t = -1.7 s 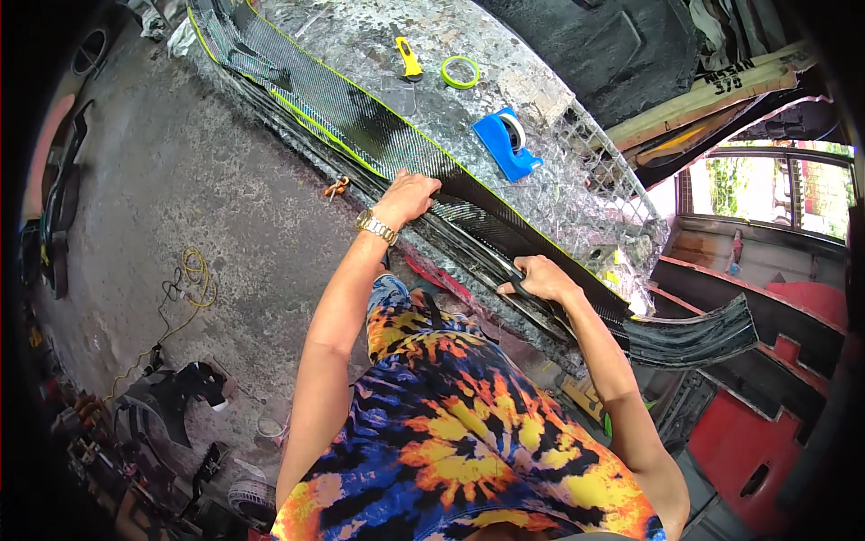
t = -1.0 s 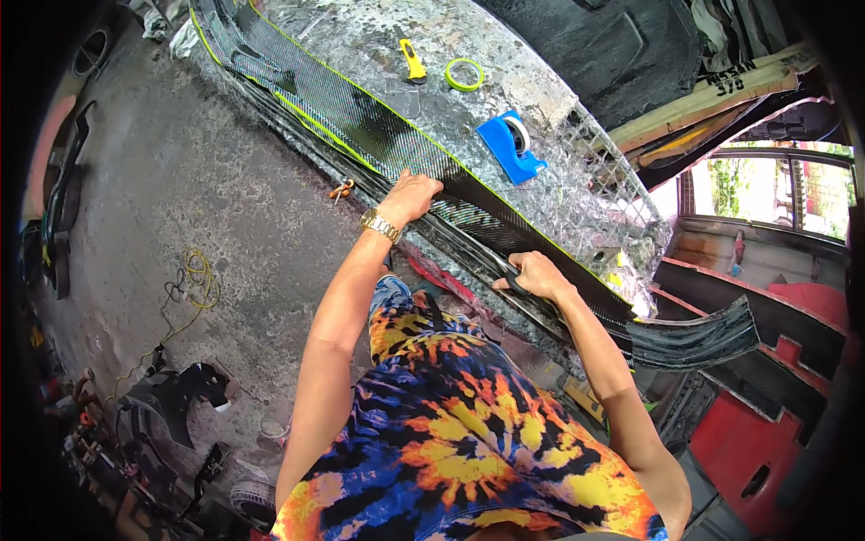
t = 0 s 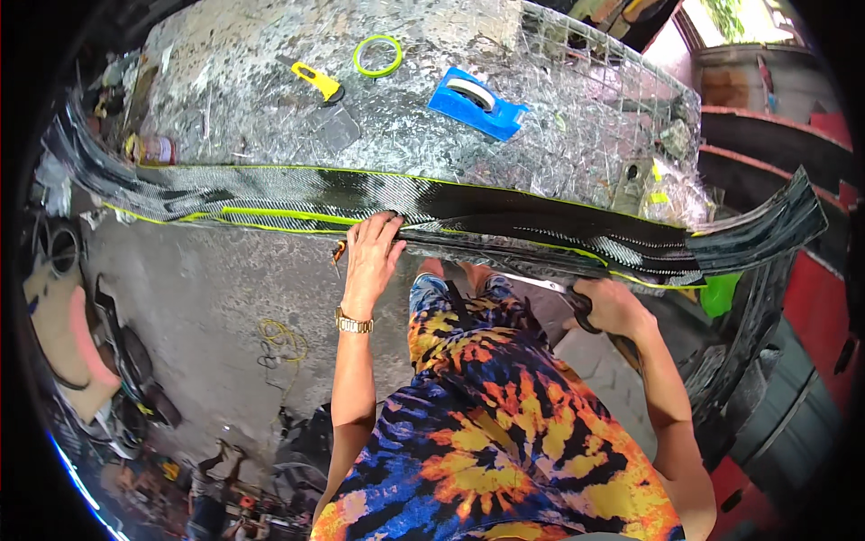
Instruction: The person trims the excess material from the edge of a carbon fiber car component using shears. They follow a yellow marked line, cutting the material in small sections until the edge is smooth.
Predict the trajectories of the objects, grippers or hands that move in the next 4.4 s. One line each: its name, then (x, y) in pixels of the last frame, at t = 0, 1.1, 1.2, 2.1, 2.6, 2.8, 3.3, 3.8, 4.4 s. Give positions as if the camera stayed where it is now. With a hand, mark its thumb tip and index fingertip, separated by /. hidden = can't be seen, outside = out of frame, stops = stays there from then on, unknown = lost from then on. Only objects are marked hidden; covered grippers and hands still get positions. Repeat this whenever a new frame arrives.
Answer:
black-handled metal shears: (557, 288) (501, 287) (495, 286) (477, 288) (480, 289) (481, 289) (466, 286) (466, 285) (457, 285)
left hand: (404, 243)/(400, 217) (374, 242)/(369, 237) (374, 243)/(369, 239) (372, 246)/(369, 243) stops
right hand: (569, 325)/(587, 301) (505, 318)/(528, 294) (502, 319)/(526, 293) (485, 316)/(511, 297) (485, 318)/(510, 295) (486, 321)/(510, 295) (470, 317)/(495, 290) stops

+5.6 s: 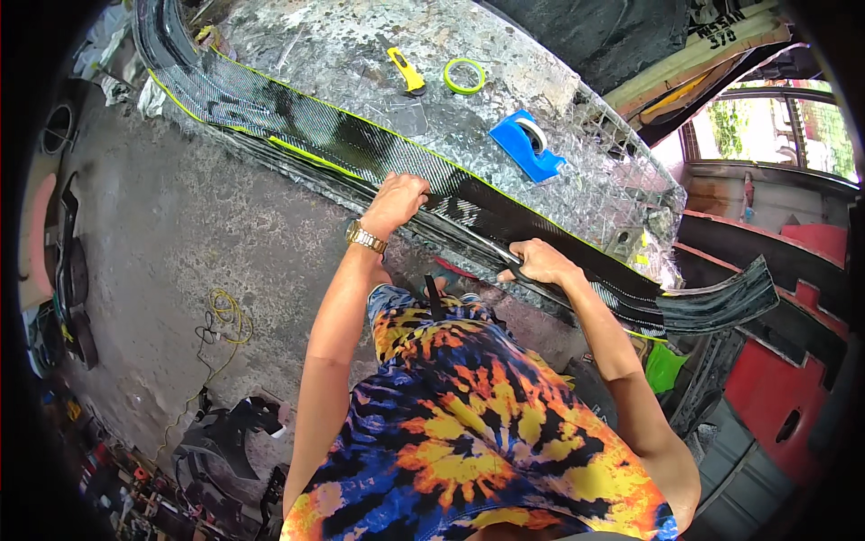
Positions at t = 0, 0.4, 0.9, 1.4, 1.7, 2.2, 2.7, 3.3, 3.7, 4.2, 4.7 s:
black-handled metal shears: (500, 253) (500, 251) (501, 249) (487, 246) (488, 248) (487, 246) (472, 245) (476, 245) (456, 233) (470, 241) (442, 226)
left hand: (423, 198)/(422, 196) (423, 195)/(421, 196) (409, 203)/(410, 193) (407, 191)/(407, 188) (407, 190)/(407, 189) (399, 192)/(398, 188) (396, 191)/(395, 188) (388, 192)/(389, 186) (376, 180)/(376, 177) (382, 184)/(383, 181) (361, 174)/(361, 172)
right hand: (502, 279)/(523, 265) (503, 276)/(521, 261) (504, 278)/(525, 261) (490, 272)/(511, 256) (489, 272)/(506, 256) (488, 274)/(506, 255) (474, 271)/(492, 255) (478, 273)/(498, 254) (458, 262)/(479, 245) (473, 267)/(491, 250) (445, 254)/(465, 238)

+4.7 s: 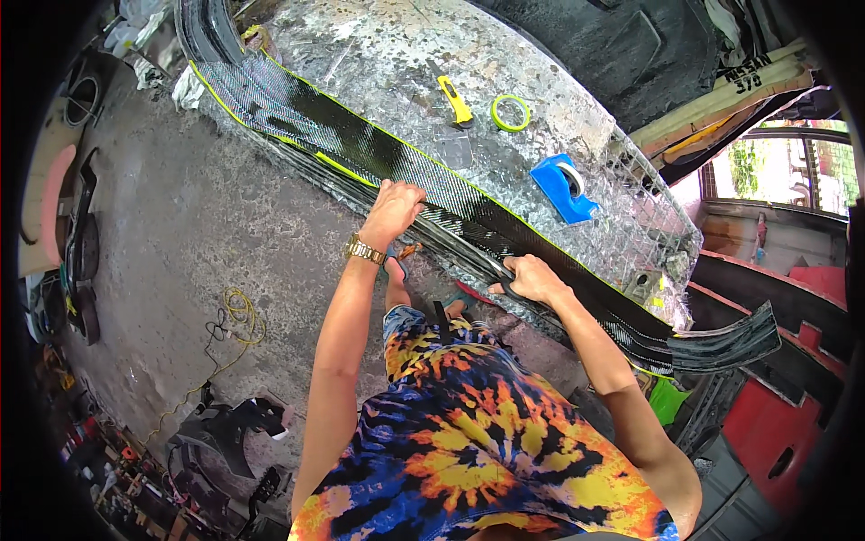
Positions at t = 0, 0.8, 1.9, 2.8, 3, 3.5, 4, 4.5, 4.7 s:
black-handled metal shears: (492, 265) (491, 261) (540, 281) (538, 327) (536, 313) (478, 238) (488, 227) (507, 233) (503, 228)
left hand: (421, 207)/(420, 204) (411, 199)/(409, 196) (425, 187)/(427, 173) (451, 202)/(464, 175) (424, 200)/(440, 171) (399, 155)/(404, 151) (409, 154)/(412, 146) (428, 167)/(427, 159) (426, 165)/(426, 158)
right hand: (494, 292)/(512, 277) (491, 289)/(511, 272) (536, 313)/(560, 302) (547, 362)/(552, 352) (532, 352)/(551, 339) (469, 269)/(493, 263) (485, 261)/(507, 249) (510, 271)/(527, 256) (507, 265)/(522, 250)

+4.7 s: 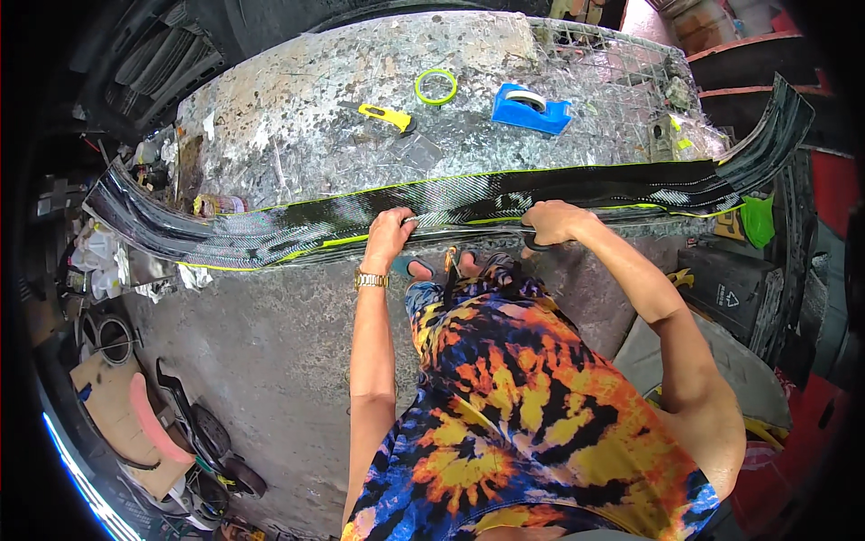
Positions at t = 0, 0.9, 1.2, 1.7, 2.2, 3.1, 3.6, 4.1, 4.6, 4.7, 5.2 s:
black-handled metal shears: (507, 227) (487, 230) (485, 231) (475, 233) (477, 235) (445, 257) (447, 258) (438, 262) stops
left hand: (415, 223)/(411, 216) (409, 223)/(406, 220) (396, 234)/(394, 227) (392, 231)/(387, 225) (391, 233)/(388, 228) (364, 254)/(362, 250) (364, 255)/(362, 251) (352, 260)/(349, 256) stops
right hand: (529, 256)/(535, 231) (509, 250)/(512, 229) (510, 256)/(513, 230) (495, 260)/(503, 234) (497, 259)/(502, 237) (457, 283)/(471, 254) (459, 282)/(471, 254) (451, 288)/(465, 259) stops

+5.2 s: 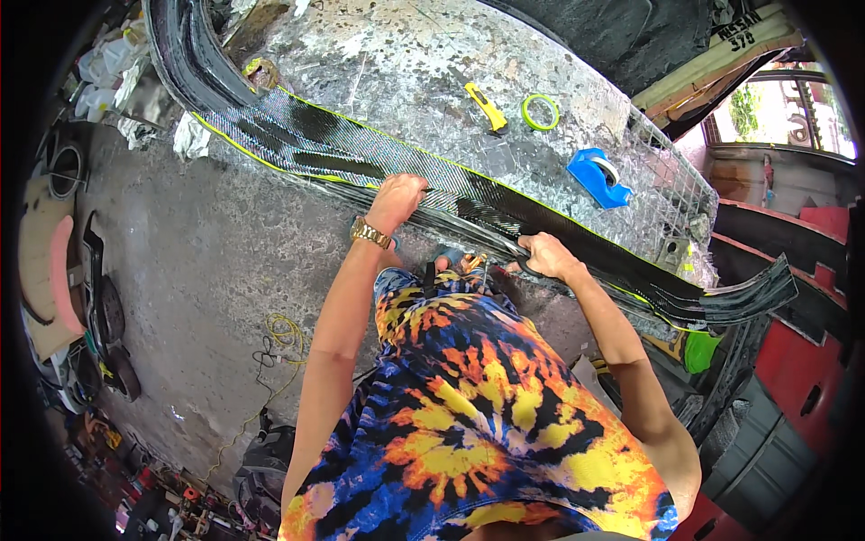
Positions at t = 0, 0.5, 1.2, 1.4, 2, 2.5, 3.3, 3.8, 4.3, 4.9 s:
black-handled metal shears: (504, 245) (500, 235) (492, 229) (496, 226) (484, 224) (487, 223) (529, 227) (514, 214) (518, 204) (488, 222)
left hand: (423, 194)/(420, 191) (409, 190)/(407, 185) (405, 181)/(404, 178) (402, 183)/(402, 178) (390, 181)/(390, 175) (391, 181)/(392, 174) (406, 163)/(411, 145) (412, 146)/(418, 132) (413, 146)/(412, 143) (395, 174)/(396, 170)
right hand: (510, 271)/(528, 254) (504, 264)/(523, 245) (500, 257)/(517, 239) (503, 255)/(518, 236) (492, 252)/(507, 232) (494, 251)/(508, 230) (536, 257)/(555, 245) (527, 236)/(540, 224) (526, 228)/(537, 215) (490, 248)/(510, 234)

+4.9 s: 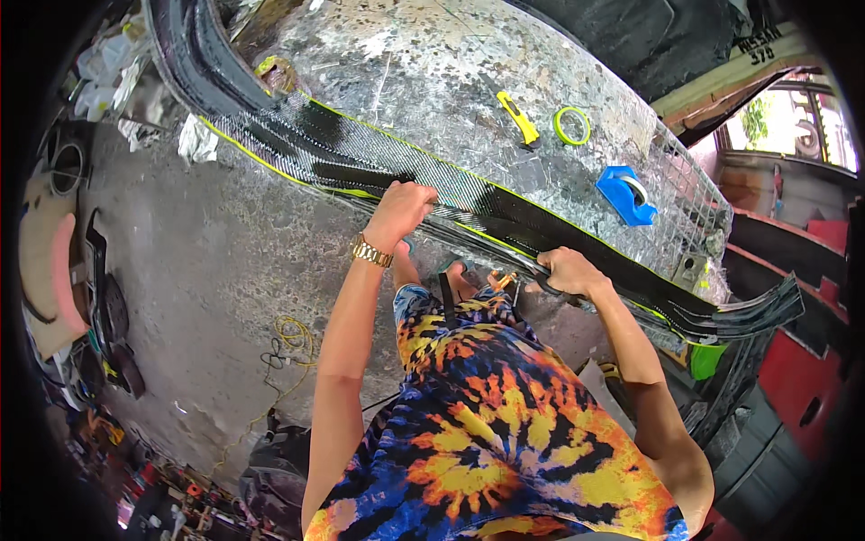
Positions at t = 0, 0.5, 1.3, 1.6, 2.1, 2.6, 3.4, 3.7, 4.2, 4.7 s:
black-handled metal shears: (527, 262) (518, 268) (504, 260) (502, 258) (506, 260) (495, 255) (496, 253) (488, 250) (487, 247) (588, 290)
left hand: (429, 208)/(430, 204) (429, 212)/(431, 205) (427, 211)/(430, 206) (425, 209)/(431, 201) (424, 211)/(428, 204) (414, 209)/(427, 205) (404, 214)/(409, 204) (406, 206)/(411, 203) (397, 204)/(409, 201) (378, 241)/(375, 237)
right hand: (529, 292)/(547, 274) (522, 294)/(538, 275) (509, 287)/(526, 269) (508, 285)/(526, 267) (512, 286)/(529, 267) (501, 285)/(518, 263) (502, 284)/(518, 259) (495, 280)/(511, 256) (496, 276)/(507, 251) (590, 322)/(611, 301)

